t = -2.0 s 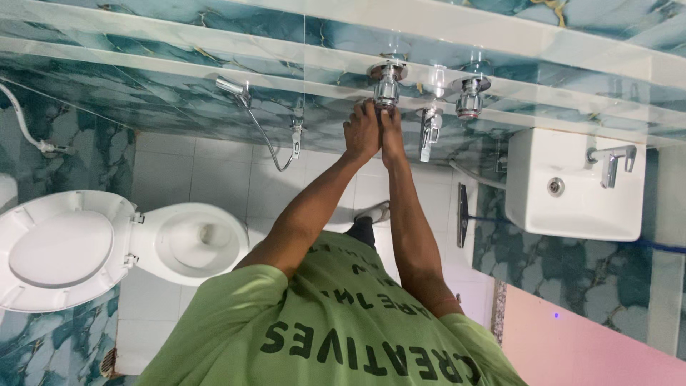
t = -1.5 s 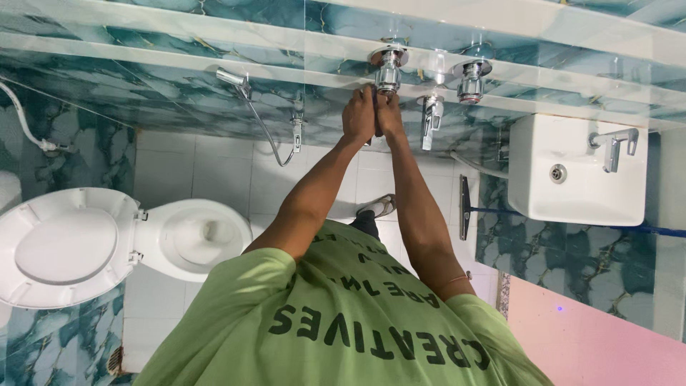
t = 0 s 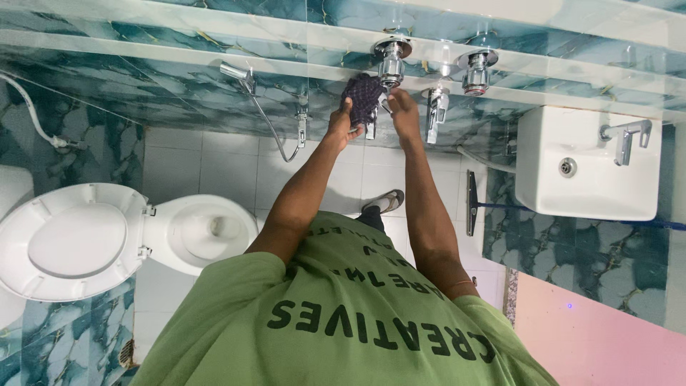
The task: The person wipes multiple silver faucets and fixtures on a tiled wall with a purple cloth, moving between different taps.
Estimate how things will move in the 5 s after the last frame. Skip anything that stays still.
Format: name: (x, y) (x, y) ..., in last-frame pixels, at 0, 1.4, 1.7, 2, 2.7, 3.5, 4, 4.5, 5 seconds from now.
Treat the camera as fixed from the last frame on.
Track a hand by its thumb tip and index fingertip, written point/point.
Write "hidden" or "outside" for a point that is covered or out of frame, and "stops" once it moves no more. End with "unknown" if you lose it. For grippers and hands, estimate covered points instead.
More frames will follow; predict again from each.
purple checked cloth: (363, 98) (288, 133) (325, 151) (378, 140) (416, 61) (416, 64) (475, 65) (449, 67) (418, 63)
left hand: (349, 95)/(356, 106) (279, 129)/(278, 136) (321, 142)/(314, 154) (378, 129)/(375, 126) (415, 79)/(403, 59) (407, 78)/(397, 68) (440, 86)/(454, 58) (441, 78)/(435, 61) (419, 77)/(418, 64)
right hand: (391, 97)/(392, 90) (388, 111)/(390, 115) (382, 112)/(389, 116) (397, 122)/(378, 118) (433, 56)/(450, 55) (414, 62)/(442, 56) (483, 65)/(499, 65) (441, 74)/(474, 75) (429, 74)/(412, 66)

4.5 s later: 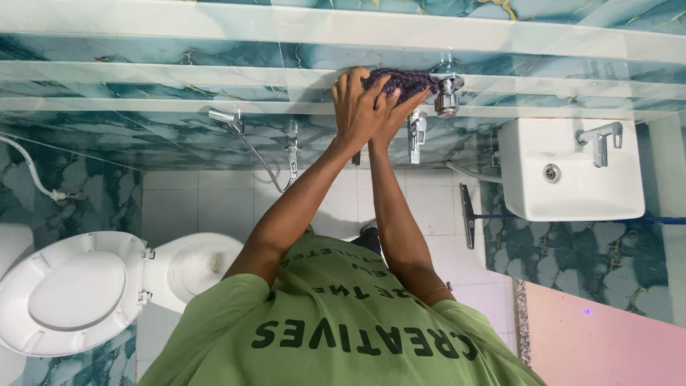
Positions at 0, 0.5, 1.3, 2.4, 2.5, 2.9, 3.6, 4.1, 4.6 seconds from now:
purple checked cloth: (401, 83) (372, 82) (363, 73) (386, 105) (388, 101) (378, 95) (382, 83) (376, 81) (382, 83)
left hand: (392, 94)/(385, 79) (373, 95)/(369, 83) (349, 87)/(363, 99) (351, 109)/(352, 109) (348, 103)/(351, 100) (359, 113)/(357, 90) (387, 80)/(388, 86) (395, 83)/(366, 85) (375, 85)/(375, 92)
right hand: (395, 89)/(428, 86) (386, 90)/(370, 85) (350, 83)/(375, 58) (407, 97)/(413, 109) (417, 89)/(419, 108) (391, 92)/(406, 74) (388, 83)/(391, 87) (396, 87)/(373, 88) (387, 85)/(395, 93)

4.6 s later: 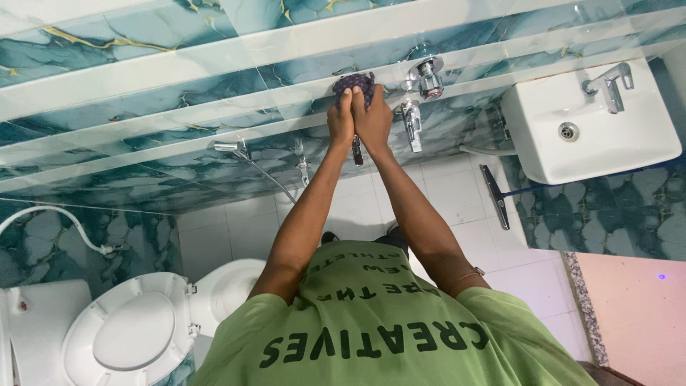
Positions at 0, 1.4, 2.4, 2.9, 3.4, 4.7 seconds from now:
purple checked cloth: (355, 88) (361, 94) (358, 77) (362, 75) (363, 82) (360, 86)
left hand: (348, 91)/(353, 97) (369, 100)/(344, 99) (360, 87)/(322, 82) (345, 63)/(351, 79) (355, 84)/(351, 99) (362, 84)/(351, 100)
right hand: (356, 89)/(367, 94) (376, 100)/(369, 95) (363, 78)/(386, 71) (353, 68)/(371, 76) (362, 84)/(374, 89) (367, 83)/(382, 87)

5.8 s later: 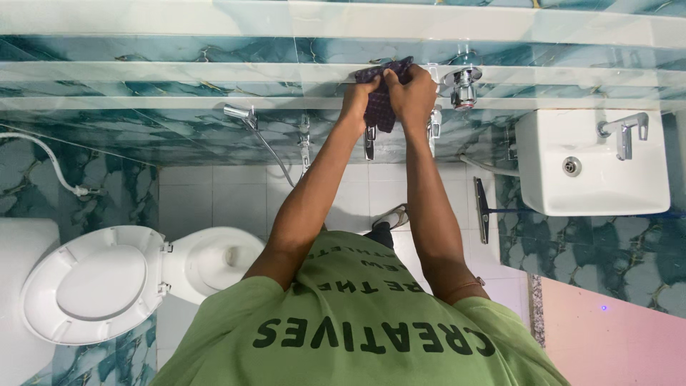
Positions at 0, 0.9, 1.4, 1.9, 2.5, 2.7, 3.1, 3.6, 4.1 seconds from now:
purple checked cloth: (382, 90) (381, 79) (386, 73) (386, 78) (384, 84) (392, 82) (388, 86) (388, 96) (409, 127)
left hand: (378, 75)/(385, 78) (373, 78)/(375, 74) (398, 94)/(385, 69) (385, 88)/(369, 73) (373, 90)/(373, 86) (391, 91)/(375, 71) (419, 103)/(419, 78) (418, 119)/(419, 99) (408, 150)/(406, 128)
right hand: (388, 70)/(402, 80) (386, 73)/(399, 73) (407, 87)/(393, 88) (390, 80)/(401, 72) (381, 91)/(397, 72) (393, 92)/(401, 81) (415, 102)/(404, 93) (417, 116)/(401, 111) (411, 140)/(407, 126)

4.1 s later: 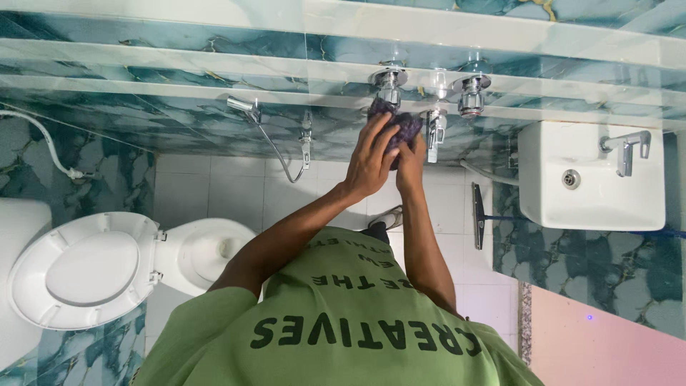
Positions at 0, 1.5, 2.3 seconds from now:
purple checked cloth: (399, 127) (398, 77) (336, 143)
left hand: (397, 150)/(396, 127) (387, 83)/(376, 88) (331, 139)/(311, 129)
right hand: (400, 140)/(397, 125) (395, 82)/(395, 82) (338, 143)/(338, 142)

